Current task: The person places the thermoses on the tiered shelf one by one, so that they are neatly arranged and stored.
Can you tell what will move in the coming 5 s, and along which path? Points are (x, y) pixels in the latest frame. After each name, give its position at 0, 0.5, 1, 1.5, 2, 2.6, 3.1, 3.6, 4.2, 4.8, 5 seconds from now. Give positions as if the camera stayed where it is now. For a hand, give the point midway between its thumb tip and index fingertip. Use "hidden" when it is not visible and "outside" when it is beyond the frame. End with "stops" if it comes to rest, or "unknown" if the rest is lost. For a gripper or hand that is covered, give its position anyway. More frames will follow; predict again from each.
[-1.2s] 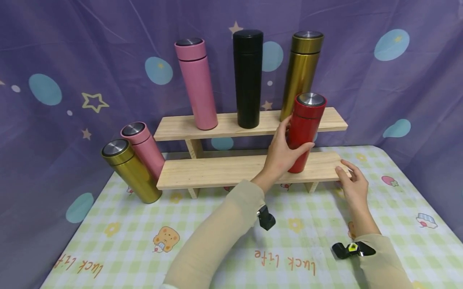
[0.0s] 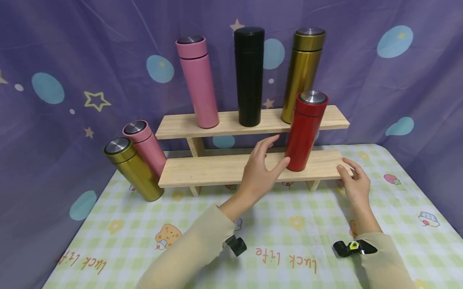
left hand: (279, 146) (261, 157) (240, 165) (216, 171) (192, 178) (161, 182) (136, 184) (125, 183) (121, 175) (127, 170) (128, 169)

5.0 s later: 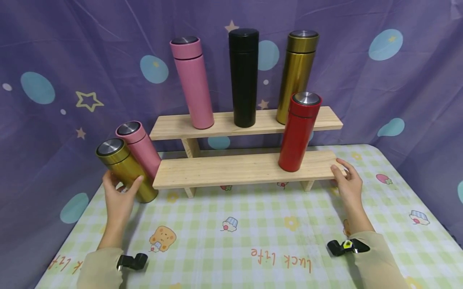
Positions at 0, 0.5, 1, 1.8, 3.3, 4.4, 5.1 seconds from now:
gold thermos: (128, 171) (128, 170) (128, 170) (122, 175) (132, 172) (173, 163) (200, 148)
left hand: (122, 171) (122, 171) (122, 170) (118, 175) (130, 176) (171, 166) (197, 152)

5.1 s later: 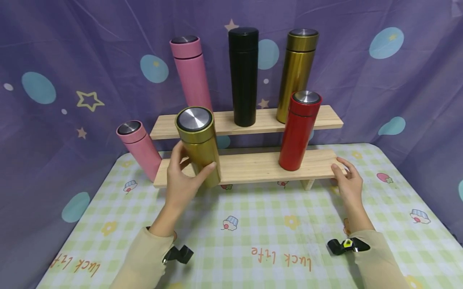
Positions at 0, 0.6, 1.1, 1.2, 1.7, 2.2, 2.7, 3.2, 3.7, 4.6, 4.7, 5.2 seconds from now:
gold thermos: (200, 148) (218, 140) (230, 137) (232, 136) (240, 133) (248, 135) (250, 133) stops
left hand: (197, 151) (213, 142) (225, 138) (227, 137) (234, 134) (242, 134) (244, 132) (246, 132) (246, 131) (238, 138) (236, 139) (226, 148)

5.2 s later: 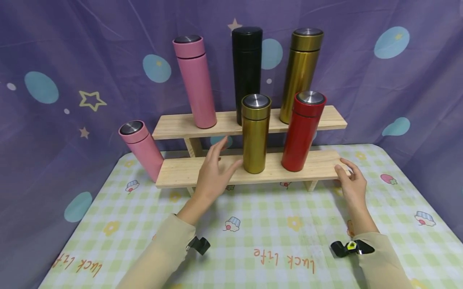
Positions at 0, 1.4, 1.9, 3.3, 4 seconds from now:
left hand: (228, 148) (173, 165) (154, 168) (137, 162) (138, 156)

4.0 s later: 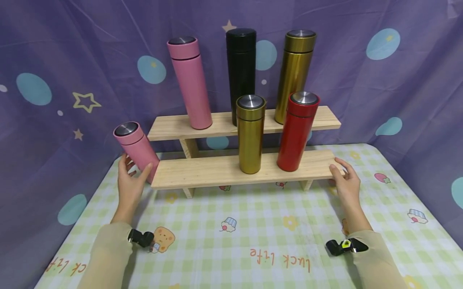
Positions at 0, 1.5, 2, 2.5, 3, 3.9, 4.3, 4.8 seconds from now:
pink thermos: (138, 153) (137, 152) (134, 154) (128, 154) (122, 152) (126, 148) (138, 147) (153, 144)
left hand: (134, 157) (136, 153) (132, 155) (126, 156) (120, 156) (126, 153) (138, 152) (153, 149)

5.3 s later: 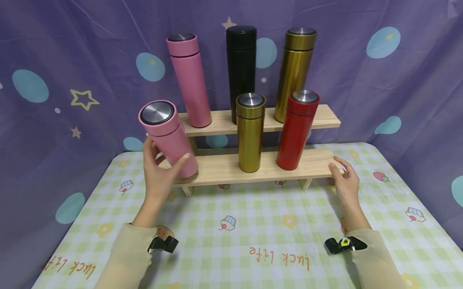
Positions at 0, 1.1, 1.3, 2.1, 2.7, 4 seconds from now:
pink thermos: (170, 140) (198, 140) stops
left hand: (167, 144) (193, 141) stops

